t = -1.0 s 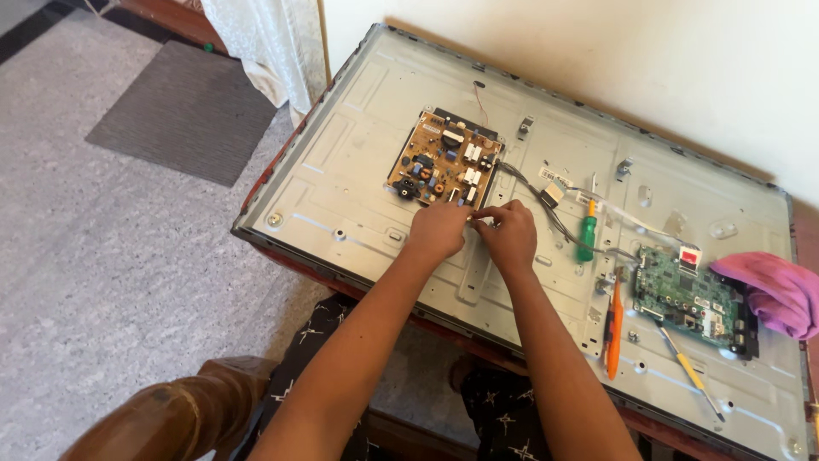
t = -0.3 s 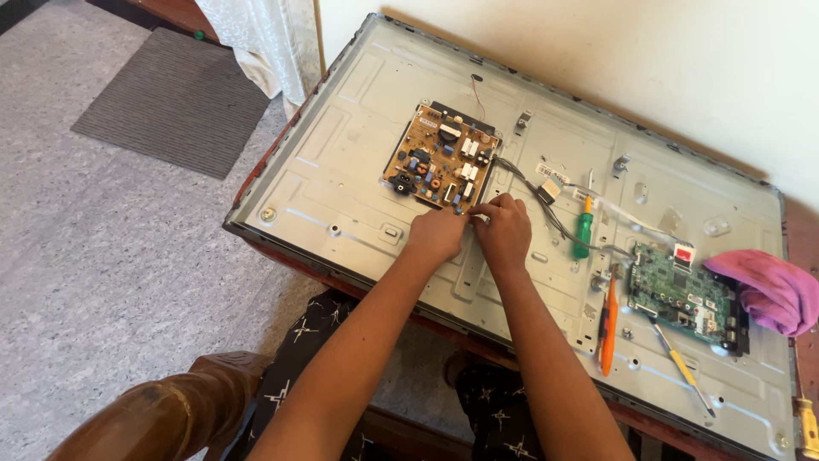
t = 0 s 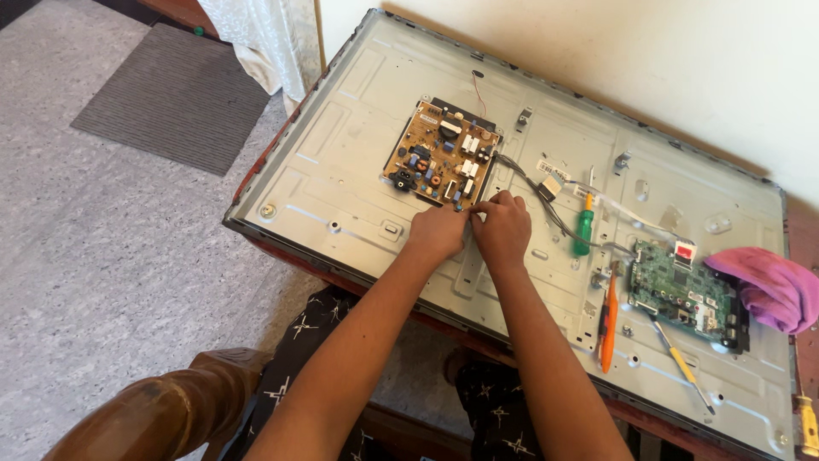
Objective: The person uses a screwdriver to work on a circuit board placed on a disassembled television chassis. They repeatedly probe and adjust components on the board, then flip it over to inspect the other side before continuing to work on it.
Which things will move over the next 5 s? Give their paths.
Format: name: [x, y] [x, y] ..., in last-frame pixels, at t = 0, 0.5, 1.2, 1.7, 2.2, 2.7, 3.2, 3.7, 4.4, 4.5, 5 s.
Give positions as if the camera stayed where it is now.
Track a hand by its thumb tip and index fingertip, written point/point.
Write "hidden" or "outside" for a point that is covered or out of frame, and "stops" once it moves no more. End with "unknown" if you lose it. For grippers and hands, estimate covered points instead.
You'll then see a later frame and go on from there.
thin yellow-handled screwdriver: [682, 366] [682, 366] [682, 366] [682, 366] [682, 366] [682, 366] [669, 339] [625, 291] [520, 178] [522, 179] [540, 174]
left hand: [453, 236]/[465, 217] [458, 239]/[464, 216] [474, 244]/[475, 216] [495, 289]/[512, 258] [493, 295]/[506, 264] [494, 292]/[505, 262] [502, 267]/[511, 237] [472, 210]/[481, 189] [483, 204]/[483, 188] [481, 205]/[482, 191] [473, 212]/[477, 203]
right hand: [473, 216]/[472, 210] [473, 217]/[475, 211] [526, 174]/[541, 146] [661, 252]/[707, 221] [665, 272]/[729, 248] [655, 302]/[679, 311] [644, 323]/[649, 309] [708, 250]/[718, 224] [510, 176]/[515, 154] [516, 175]/[521, 152] [528, 170]/[535, 147]

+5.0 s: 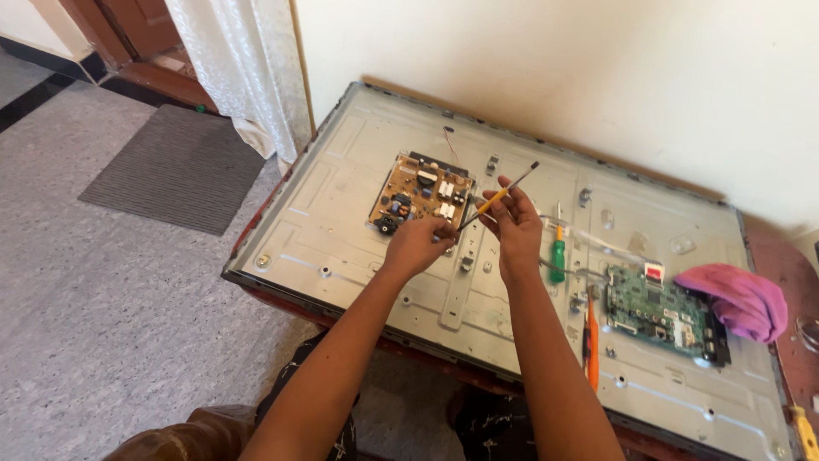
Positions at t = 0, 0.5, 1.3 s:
thin yellow-handled screwdriver: [494, 200] [467, 213] [462, 217]
right hand: [496, 203]/[501, 183] [468, 213]/[464, 206] [465, 218]/[463, 211]

